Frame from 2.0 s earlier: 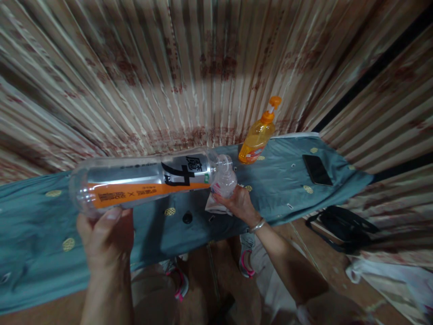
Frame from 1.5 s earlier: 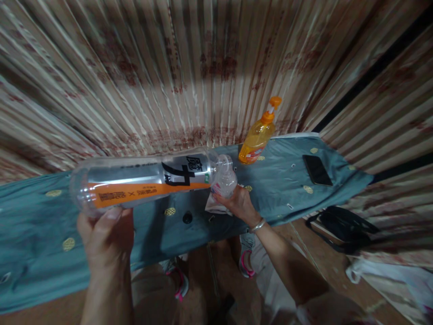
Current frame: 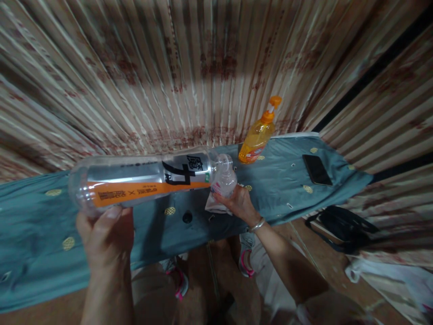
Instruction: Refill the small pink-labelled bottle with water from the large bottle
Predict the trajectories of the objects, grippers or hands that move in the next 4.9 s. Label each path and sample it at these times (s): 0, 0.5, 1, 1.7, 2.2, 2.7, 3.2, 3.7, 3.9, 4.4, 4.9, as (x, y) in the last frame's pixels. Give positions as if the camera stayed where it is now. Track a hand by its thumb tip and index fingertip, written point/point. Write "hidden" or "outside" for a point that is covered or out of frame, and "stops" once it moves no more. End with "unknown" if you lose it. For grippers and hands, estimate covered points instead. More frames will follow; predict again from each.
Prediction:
left hand: (126, 201)/(117, 185) (127, 200)/(116, 183) (126, 202)/(119, 189) (127, 200)/(118, 195) (129, 197)/(121, 188) (124, 193)/(118, 173) (124, 193)/(119, 177) (123, 192)/(115, 170) (120, 192)/(107, 167) (119, 193)/(104, 166) (119, 192)/(101, 165)

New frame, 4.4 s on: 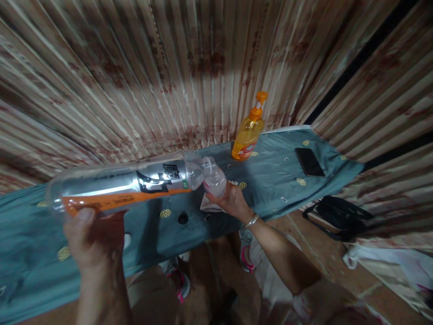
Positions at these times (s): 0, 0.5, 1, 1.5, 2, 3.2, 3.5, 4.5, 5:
left hand: (103, 202)/(86, 175) (102, 201)/(82, 175) (105, 202)/(70, 165) (106, 202)/(74, 168) (101, 206)/(72, 170) (104, 207)/(77, 169) (104, 206)/(70, 167) (105, 207)/(69, 165) (105, 207)/(62, 163)

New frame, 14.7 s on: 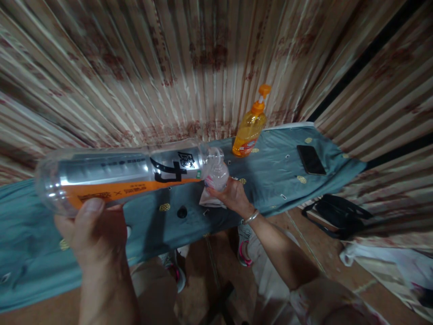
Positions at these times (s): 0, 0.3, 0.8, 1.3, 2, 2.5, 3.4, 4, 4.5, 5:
large clear bottle with silver and orange label: (127, 173) (127, 173) (127, 173) (127, 173) (128, 174) (133, 181) (129, 178) (128, 176) (128, 176) (125, 176)
left hand: (109, 195)/(50, 149) (109, 197)/(55, 146) (113, 195)/(53, 146) (110, 195)/(51, 145) (112, 192)/(52, 146) (99, 197)/(78, 163) (106, 195)/(55, 153) (103, 195)/(52, 151) (98, 199)/(51, 154) (98, 197)/(59, 155)

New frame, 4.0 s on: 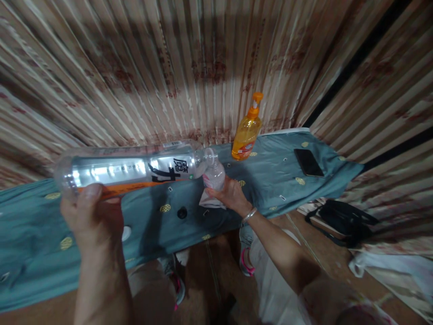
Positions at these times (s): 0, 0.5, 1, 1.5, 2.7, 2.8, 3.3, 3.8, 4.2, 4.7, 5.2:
large clear bottle with silver and orange label: (133, 169) (132, 169) (130, 169) (128, 168) (127, 169) stops
left hand: (110, 183)/(71, 144) (105, 187)/(69, 147) (106, 185)/(76, 148) (105, 186)/(95, 157) unknown

